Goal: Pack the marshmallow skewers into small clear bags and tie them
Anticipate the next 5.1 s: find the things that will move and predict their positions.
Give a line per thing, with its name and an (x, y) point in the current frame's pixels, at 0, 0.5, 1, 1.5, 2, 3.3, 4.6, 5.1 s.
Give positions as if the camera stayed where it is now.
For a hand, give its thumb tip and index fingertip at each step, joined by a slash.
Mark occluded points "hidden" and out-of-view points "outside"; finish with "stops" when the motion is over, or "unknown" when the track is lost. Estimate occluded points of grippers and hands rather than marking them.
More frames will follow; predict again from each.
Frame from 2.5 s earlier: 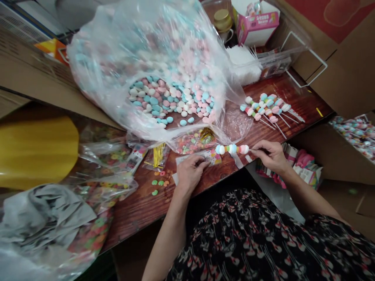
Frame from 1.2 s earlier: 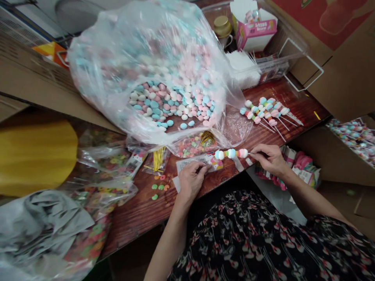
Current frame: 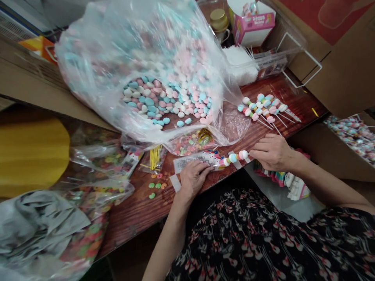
pastel marshmallow skewer: (233, 158) (226, 158) (223, 160) (220, 166) (216, 166) (214, 164) (205, 171) (207, 173)
small clear printed bag: (202, 164) (202, 163) (203, 163) (208, 168) (205, 168) (207, 169) (190, 180) (190, 181)
left hand: (212, 168)/(210, 169) (212, 168)/(211, 169) (210, 169)/(210, 156) (215, 171)/(213, 169) (213, 172)/(214, 167) (215, 177)/(214, 162) (190, 184)/(190, 177) (192, 184)/(189, 177)
right hand: (255, 154)/(252, 158) (248, 153)/(245, 156) (244, 156)/(240, 161) (242, 165)/(238, 170) (230, 165)/(230, 167) (226, 159)/(227, 162) (224, 163)/(222, 165) (227, 167)/(225, 169)

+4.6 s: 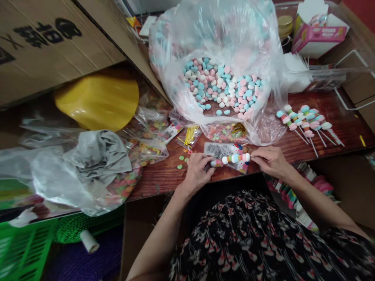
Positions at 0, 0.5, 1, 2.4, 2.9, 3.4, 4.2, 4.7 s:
pastel marshmallow skewer: (233, 159) (233, 161) (244, 156) (278, 165) (274, 163) (271, 161) (255, 164) (252, 163)
small clear printed bag: (214, 163) (214, 163) (215, 162) (249, 164) (256, 164) (262, 164) (244, 158) (233, 157)
left hand: (213, 167)/(214, 161) (216, 167)/(214, 160) (209, 167)/(211, 161) (252, 168)/(250, 161) (260, 167)/(262, 169) (265, 169)/(267, 165) (258, 150)/(264, 156) (216, 151)/(219, 150)
right hand: (254, 157)/(250, 159) (254, 162)/(251, 164) (261, 160)/(257, 160) (298, 169)/(294, 171) unknown

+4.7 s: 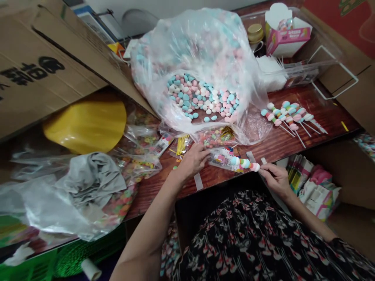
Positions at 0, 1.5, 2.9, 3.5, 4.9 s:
pastel marshmallow skewer: (244, 164) (242, 159) (239, 161) (238, 161) (230, 162)
left hand: (208, 157)/(212, 155) (214, 161)/(215, 161) (216, 160)/(217, 160) (218, 162)/(219, 162) (213, 164)/(221, 152)
right hand: (261, 171)/(259, 173) (262, 165)/(259, 163) (259, 165)/(255, 164) (258, 161)/(254, 162) (248, 165)/(245, 164)

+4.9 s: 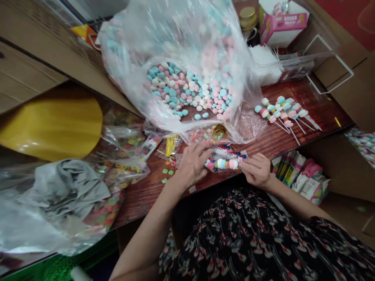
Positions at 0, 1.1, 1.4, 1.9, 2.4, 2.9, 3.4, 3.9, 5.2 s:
pastel marshmallow skewer: (223, 164) (217, 178) (219, 178) (206, 174) (204, 164) (202, 177) (210, 165) (218, 176) hidden
small clear printed bag: (216, 165) (216, 178) (219, 179) (206, 175) (204, 165) (200, 180) (210, 168) (219, 180) hidden
left hand: (206, 166)/(213, 153) (223, 184)/(216, 179) (220, 186)/(214, 182) (213, 190)/(214, 173) (213, 169)/(214, 166) (208, 163)/(207, 171) (207, 159)/(211, 159) (214, 164)/(219, 165) (229, 176)/(229, 181)
right hand: (242, 167)/(239, 166) (232, 187)/(231, 185) (231, 178)/(233, 180) (218, 170)/(220, 171) (214, 155)/(208, 159) (210, 155)/(211, 162) (211, 159)/(213, 165) (213, 156)/(212, 157) (231, 171)/(235, 174)

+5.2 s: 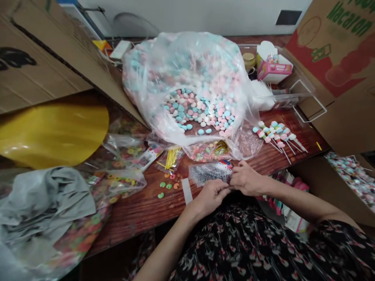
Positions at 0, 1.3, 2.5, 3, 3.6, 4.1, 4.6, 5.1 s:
pastel marshmallow skewer: hidden (211, 185) (216, 188) (217, 187) (216, 210) (228, 212) (214, 165) (187, 231)
small clear printed bag: hidden (211, 189) (215, 192) (216, 191) (213, 212) (214, 188) (214, 163) (187, 236)
gold twist tie: hidden hidden hidden (219, 177) (227, 196) hidden hidden hidden
left hand: (233, 190)/(232, 196) (217, 174)/(217, 174) (218, 180)/(219, 180) (221, 180)/(221, 182) (228, 206)/(227, 206) (228, 217)/(228, 213) (228, 186)/(225, 180) (189, 208)/(189, 186)
right hand: (233, 186)/(236, 190) (222, 165)/(217, 167) (225, 178)/(214, 177) (223, 180)/(225, 181) (238, 209)/(232, 205) (233, 214)/(232, 215) (220, 170)/(220, 177) (187, 207)/(188, 205)

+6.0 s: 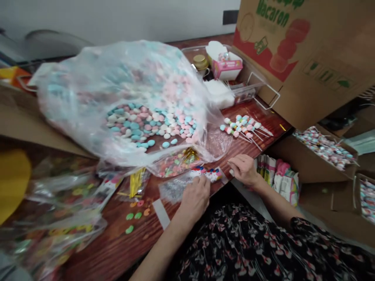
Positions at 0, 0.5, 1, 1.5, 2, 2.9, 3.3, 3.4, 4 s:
pastel marshmallow skewer with pink ends: hidden (244, 129) (237, 133) (220, 163) (218, 171) (212, 168) (214, 175) (211, 177) (208, 181)
left hand: (205, 190)/(209, 184) (194, 187)/(198, 184) (194, 183)/(195, 187) (193, 184)/(193, 187) (196, 185)/(196, 186) (195, 189)/(198, 186) (195, 190)/(197, 187) (195, 190)/(198, 187) (199, 190)/(200, 179)
right hand: (232, 162)/(230, 163) (256, 133)/(257, 134) (252, 142)/(250, 141) (239, 163)/(236, 165) (235, 164)/(233, 167) (235, 164)/(231, 168) (233, 166)/(231, 170) (231, 167)/(230, 172) (228, 173)/(225, 176)

